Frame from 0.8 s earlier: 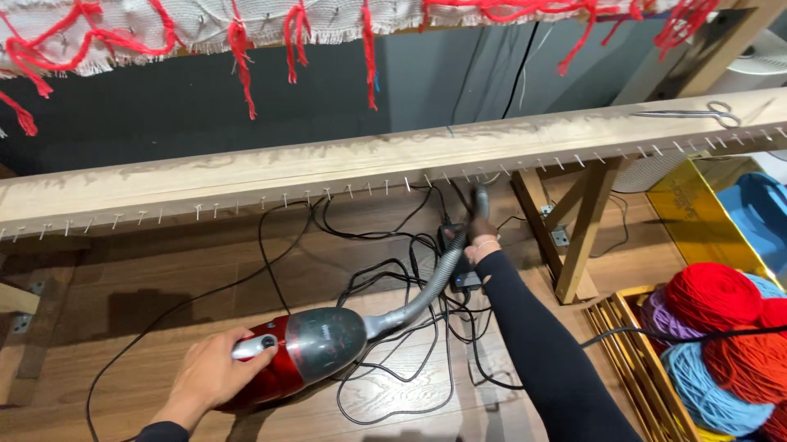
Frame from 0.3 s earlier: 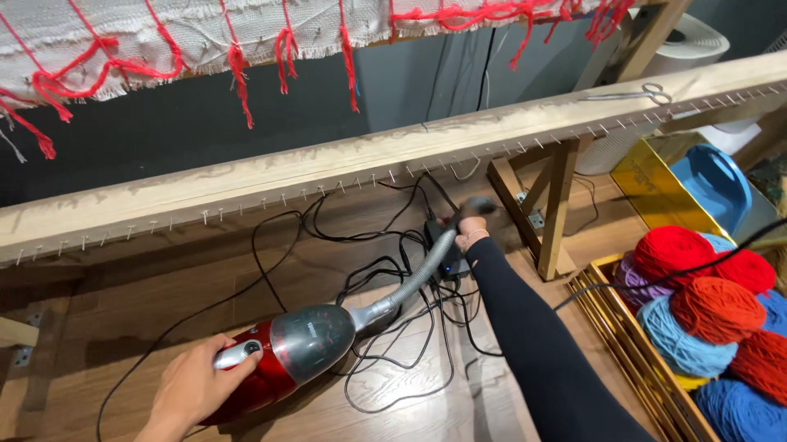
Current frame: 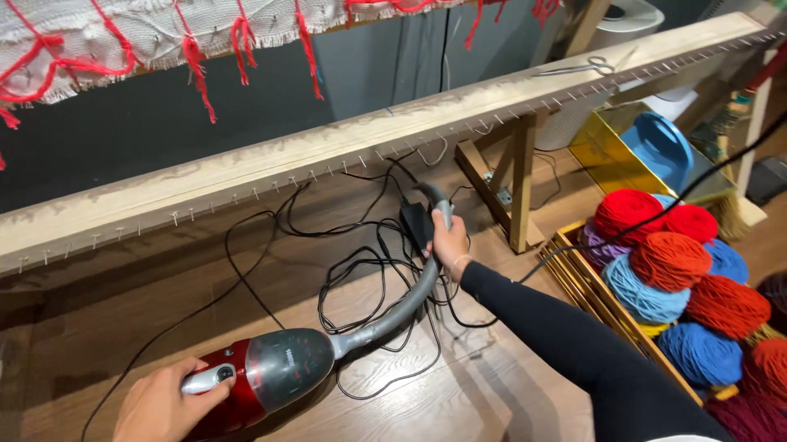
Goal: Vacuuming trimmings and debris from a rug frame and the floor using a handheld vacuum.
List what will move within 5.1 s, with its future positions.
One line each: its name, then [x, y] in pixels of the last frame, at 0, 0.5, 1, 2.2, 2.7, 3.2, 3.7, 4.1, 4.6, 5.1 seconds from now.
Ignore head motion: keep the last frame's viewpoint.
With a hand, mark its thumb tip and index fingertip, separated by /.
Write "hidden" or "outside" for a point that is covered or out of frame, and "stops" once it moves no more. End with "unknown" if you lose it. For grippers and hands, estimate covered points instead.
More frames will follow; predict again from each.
red handheld vacuum motor body: [226, 388] [216, 406] [200, 413] outside hidden hidden hidden hidden hidden hidden
gray vacuum dust canister with hose: [290, 365] [292, 379] [288, 371] [220, 365] [227, 407] outside outside outside hidden hidden
left hand: [228, 384]/[206, 373] [220, 396]/[203, 381] [215, 395]/[189, 382] [39, 413]/[16, 423] outside unknown
right hand: [439, 212]/[439, 222] [481, 252]/[470, 265] [478, 224]/[474, 235] [478, 25]/[462, 42] [556, 2]/[561, 42] [563, 87]/[545, 115] [406, 84]/[391, 132] outside/[210, 27] unknown

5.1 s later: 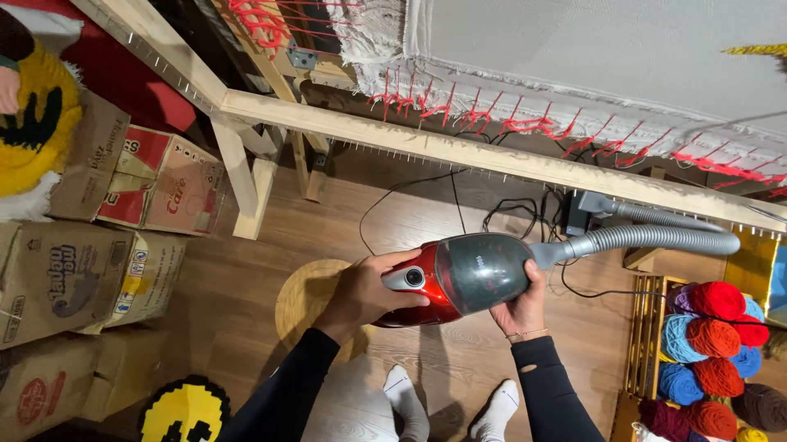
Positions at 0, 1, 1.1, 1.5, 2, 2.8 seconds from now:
red handheld vacuum motor body: [412, 286] [400, 269] [387, 272] [329, 287] [313, 314] [336, 309]
gray vacuum dust canister with hose: [487, 270] [529, 236] [526, 234] [484, 251] [451, 278] [500, 272]
left hand: [423, 304]/[419, 251] [404, 292]/[397, 240] [391, 291]/[380, 240] [334, 294]/[316, 271] [322, 325]/[307, 308] [448, 312]/[428, 268]
right hand: [530, 261]/[503, 247] [580, 233]/[539, 211] [581, 230]/[540, 208] [528, 251]/[497, 235] [489, 261]/[464, 261] [555, 279]/[525, 261]

